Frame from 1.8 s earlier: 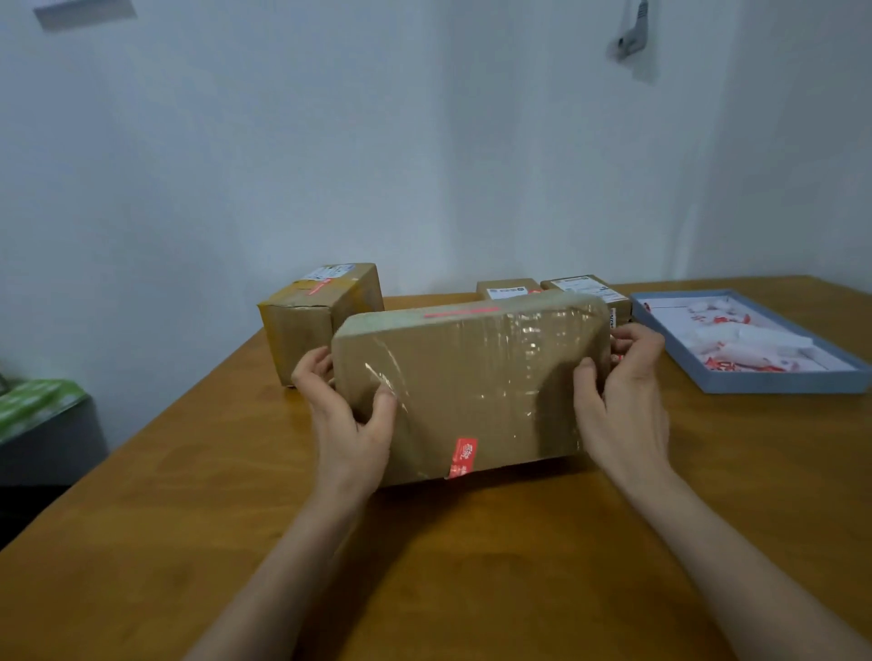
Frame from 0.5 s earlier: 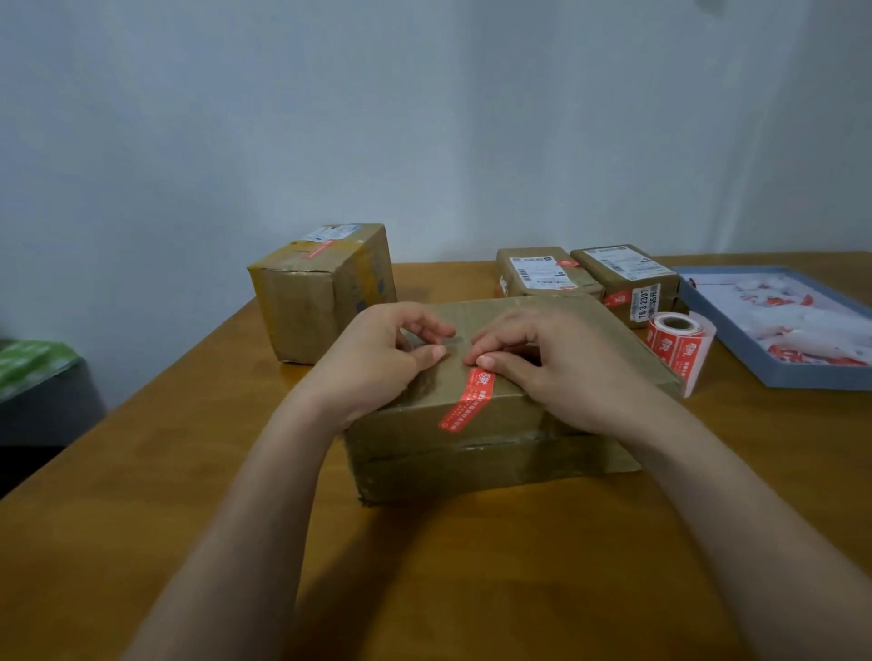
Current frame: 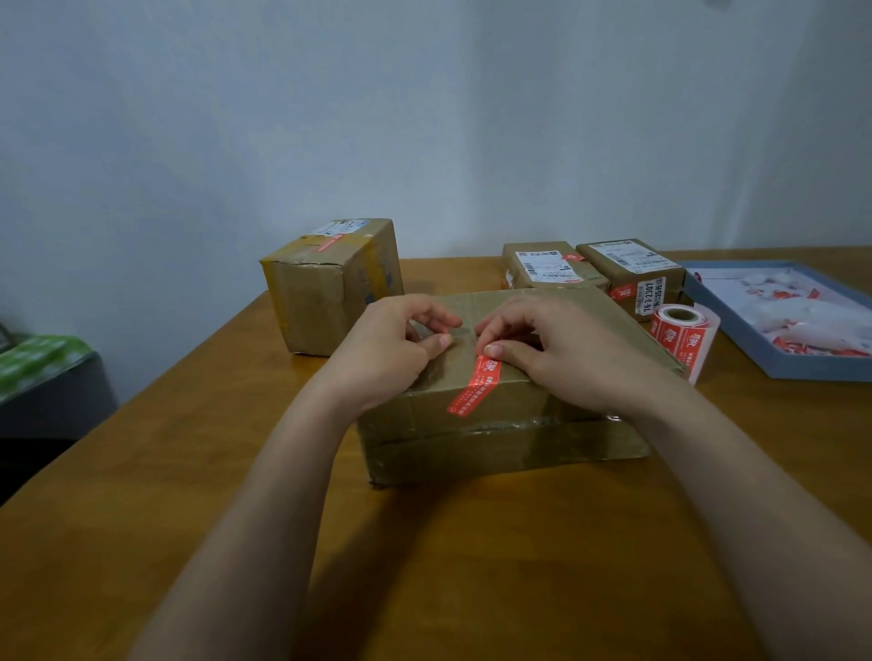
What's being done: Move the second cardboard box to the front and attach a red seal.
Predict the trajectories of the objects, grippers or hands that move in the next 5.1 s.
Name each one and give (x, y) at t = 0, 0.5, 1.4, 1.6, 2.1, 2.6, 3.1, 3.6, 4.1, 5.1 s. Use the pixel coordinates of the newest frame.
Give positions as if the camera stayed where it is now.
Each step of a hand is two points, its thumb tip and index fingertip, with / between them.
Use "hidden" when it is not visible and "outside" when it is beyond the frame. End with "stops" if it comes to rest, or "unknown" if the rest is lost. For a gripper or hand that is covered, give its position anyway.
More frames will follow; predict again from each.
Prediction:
large cardboard box with clear tape: (512, 387) (513, 386) (512, 386) (512, 387) (511, 387) (516, 387) (515, 388) (514, 389) (509, 388) (513, 353)
red seal sticker: (478, 384) (476, 386) (478, 381) (476, 382) (478, 379) (479, 386) (480, 397) (486, 404) (569, 312) (676, 183)
left hand: (450, 331)/(468, 317) (448, 332)/(466, 317) (448, 329)/(466, 314) (449, 329)/(467, 316) (453, 334)/(473, 329) (448, 349)/(463, 339) (469, 362)/(462, 347) (465, 372)/(465, 344) (465, 395)/(455, 331) (404, 241)/(339, 244)
right hand: (480, 345)/(470, 355) (467, 345)/(476, 362) (495, 330)/(492, 327) (485, 341)/(483, 347) (490, 341)/(495, 349) (505, 359)/(508, 359) (518, 389)/(519, 388) (537, 390)/(531, 393) (621, 352)/(625, 317) (680, 252)/(732, 187)

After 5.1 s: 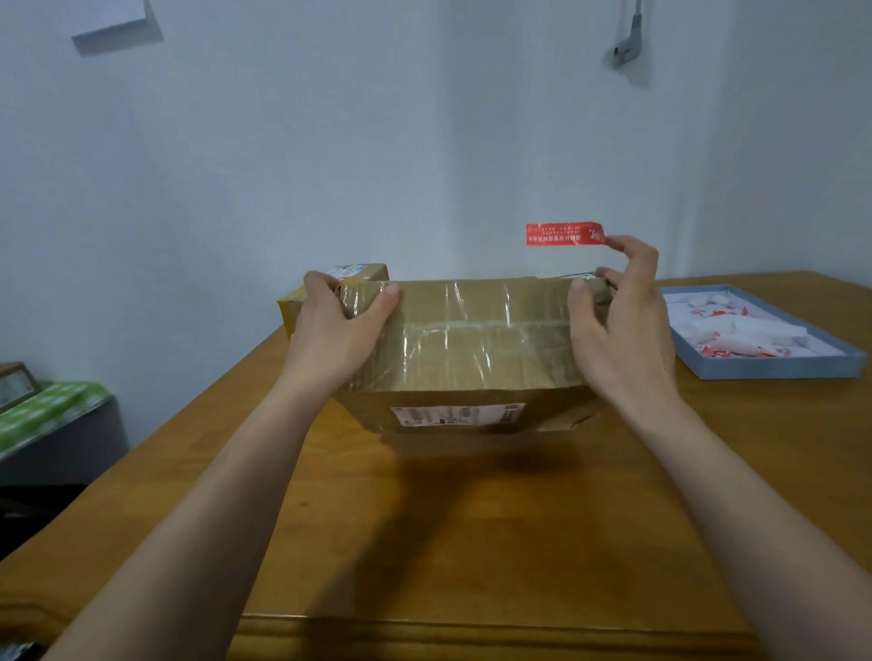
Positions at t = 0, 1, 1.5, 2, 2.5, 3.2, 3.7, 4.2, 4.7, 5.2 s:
large cardboard box with clear tape: (471, 354) (473, 391) stops
red seal sticker: (564, 234) (458, 272) (460, 277) (455, 310) (458, 318) (460, 323) (460, 325) (459, 325) (460, 321) (464, 326)
left hand: (391, 278)/(345, 283) (437, 274)/(427, 292) (436, 293)/(433, 302) (430, 307)/(422, 326) (432, 313)/(424, 333) (436, 318)/(428, 336) (438, 321)/(424, 334) (437, 326)/(427, 317) (407, 321)/(441, 307) (426, 325)/(442, 325)
right hand: (575, 278)/(604, 235) (481, 249)/(488, 265) (484, 256)/(491, 269) (473, 287)/(492, 302) (476, 299)/(491, 312) (477, 307)/(491, 317) (478, 315)/(491, 322) (480, 314)/(496, 293) (524, 308)/(486, 307) (525, 326)/(493, 332)

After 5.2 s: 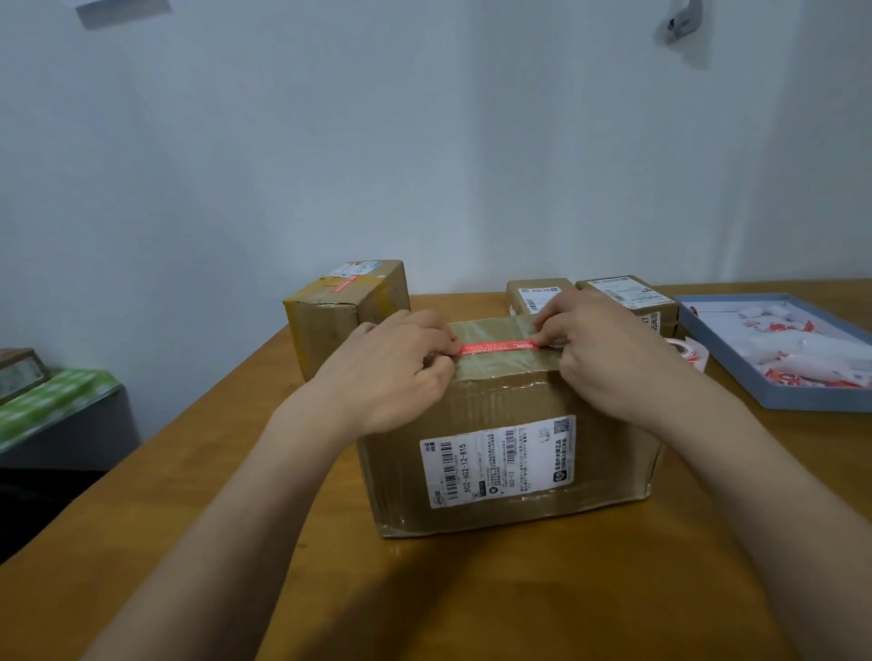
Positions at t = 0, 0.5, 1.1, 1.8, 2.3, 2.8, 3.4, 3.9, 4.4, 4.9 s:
large cardboard box with clear tape: (507, 424) (507, 424) (506, 423) (506, 421) (505, 426) (507, 430) (507, 430) (507, 424) (497, 397) (474, 396)
left hand: (450, 345)/(467, 342) (470, 342)/(450, 369) (464, 347)/(498, 341) (468, 344)/(488, 340) (463, 341)/(459, 357) (481, 370)/(485, 336) (489, 375)/(489, 314) (333, 346)/(343, 372) (374, 313)/(332, 280) (392, 341)/(396, 345)
right hand: (570, 348)/(528, 351) (565, 349)/(524, 354) (532, 346)/(501, 356) (492, 345)/(489, 356) (518, 340)/(538, 381) (515, 347)/(510, 318) (510, 366)/(513, 303) (610, 409)/(655, 331) (620, 353)/(651, 346) (550, 382)/(565, 379)

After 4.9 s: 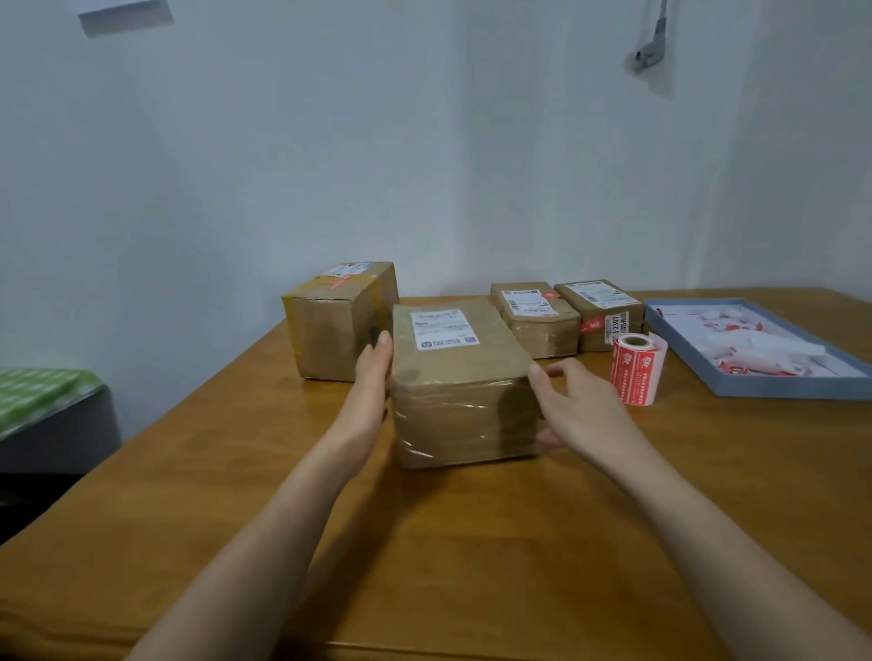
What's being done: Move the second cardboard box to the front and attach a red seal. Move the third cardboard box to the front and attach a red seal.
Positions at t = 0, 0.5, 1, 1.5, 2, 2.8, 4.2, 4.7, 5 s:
large cardboard box with clear tape: (461, 382) (422, 323) stops
small oblong cardboard box with white label: (534, 318) (534, 318) (534, 318) (514, 295) (518, 306) (534, 349) (508, 388) (497, 394) (499, 393)
red seal sticker: (552, 294) (552, 294) (552, 294) (552, 294) (552, 294) (552, 294) (552, 294) (552, 294) (517, 417)
left hand: (390, 326)/(391, 335) (435, 389)/(435, 368) (456, 377)/(456, 372) (471, 380)/(472, 384) (467, 381)/(468, 384) (464, 379)/(466, 381) (469, 352)/(478, 339) (512, 368)/(525, 368) (517, 368)/(529, 375)
right hand: (528, 364)/(542, 364) (517, 400)/(507, 359) (537, 361)/(559, 323) (525, 342)/(537, 319) (533, 329)/(544, 310) (572, 354)/(569, 352) (571, 359)/(565, 339) (553, 372)/(534, 369) (552, 372)/(534, 365)

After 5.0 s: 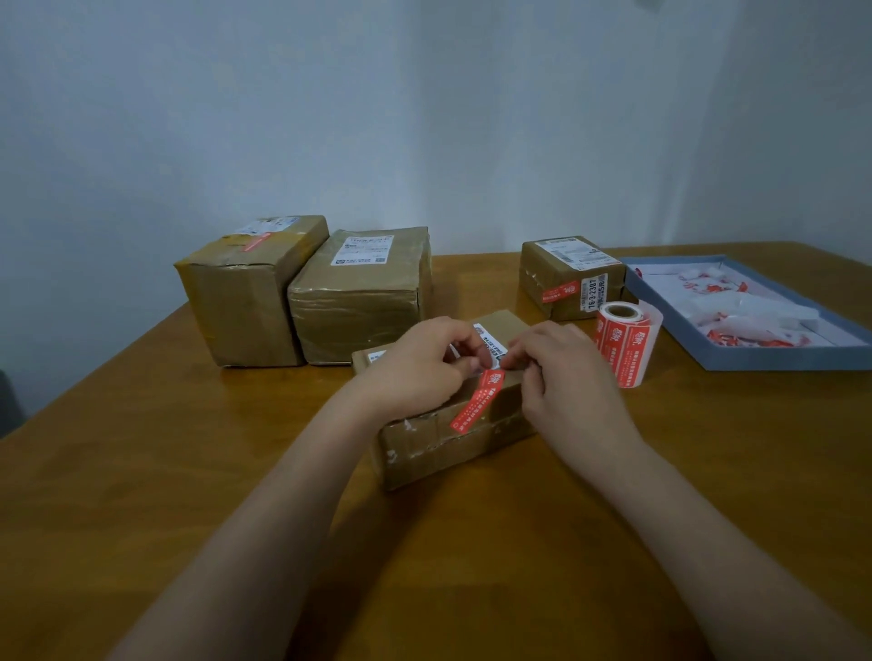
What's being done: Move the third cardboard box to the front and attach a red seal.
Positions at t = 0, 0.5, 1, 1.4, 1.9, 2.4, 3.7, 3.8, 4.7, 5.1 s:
red seal sticker: (481, 399) (477, 399) (479, 398) (481, 394) (476, 389) (481, 387) (479, 382) (480, 384) (485, 380) (540, 343)
left hand: (479, 353)/(495, 362) (481, 365)/(489, 363) (486, 361)/(491, 366) (479, 353)/(485, 364) (481, 353)/(486, 352) (453, 360)/(464, 350) (428, 349)/(450, 351) (427, 349)/(450, 353) (430, 352)/(451, 354) (416, 347)/(439, 352)
right hand: (523, 357)/(500, 348) (526, 363)/(497, 353) (524, 361)/(495, 351) (522, 361)/(493, 350) (496, 376)/(491, 370) (492, 379)/(497, 381) (504, 382)/(504, 382) (505, 383)/(506, 385) (508, 394)/(509, 395) (546, 368)/(547, 352)

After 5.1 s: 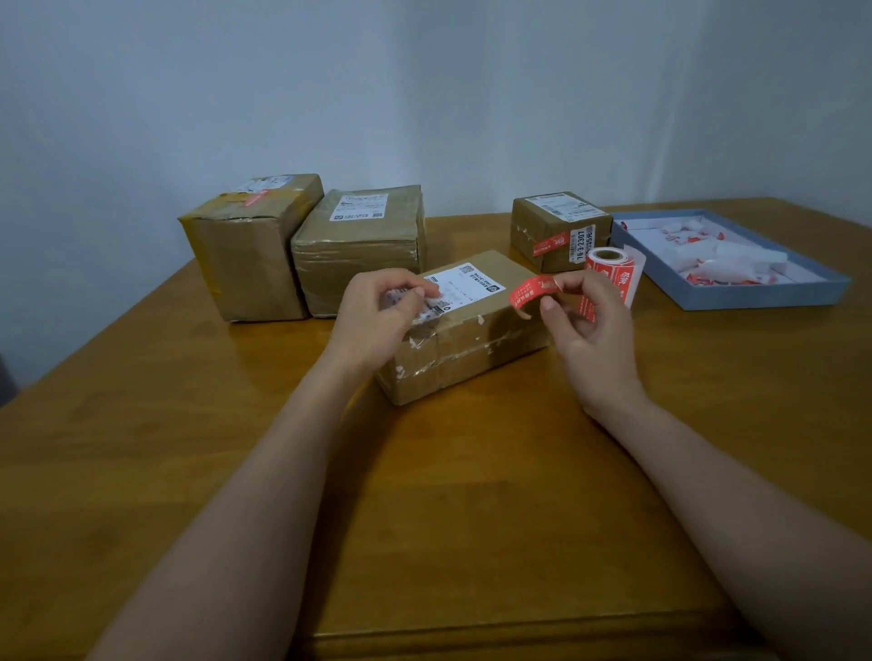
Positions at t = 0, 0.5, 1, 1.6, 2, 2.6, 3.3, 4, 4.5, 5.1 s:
small oblong cardboard box with white label: (459, 326) (466, 323) (477, 307) (467, 331) stops
red seal sticker: (533, 289) (539, 244) (591, 195) (558, 184) (489, 199) (469, 185) (471, 207) (478, 210) (470, 237) (459, 267)
left hand: (420, 287)/(442, 291) (447, 332)/(397, 258) (429, 281)/(397, 243) (422, 281)/(390, 256) (442, 226)/(424, 218) (444, 190)/(435, 208) (444, 201)/(442, 213) (440, 212)/(438, 222) (439, 227)/(424, 251) (431, 249)/(422, 279)
right hand: (541, 299)/(542, 284) (535, 300)/(556, 249) (583, 247)/(611, 202) (581, 202)/(583, 182) (536, 207)/(513, 192) (517, 200)/(500, 180) (494, 217)/(524, 175) (504, 211)/(512, 211) (502, 205)/(500, 221) (494, 243)/(506, 248)

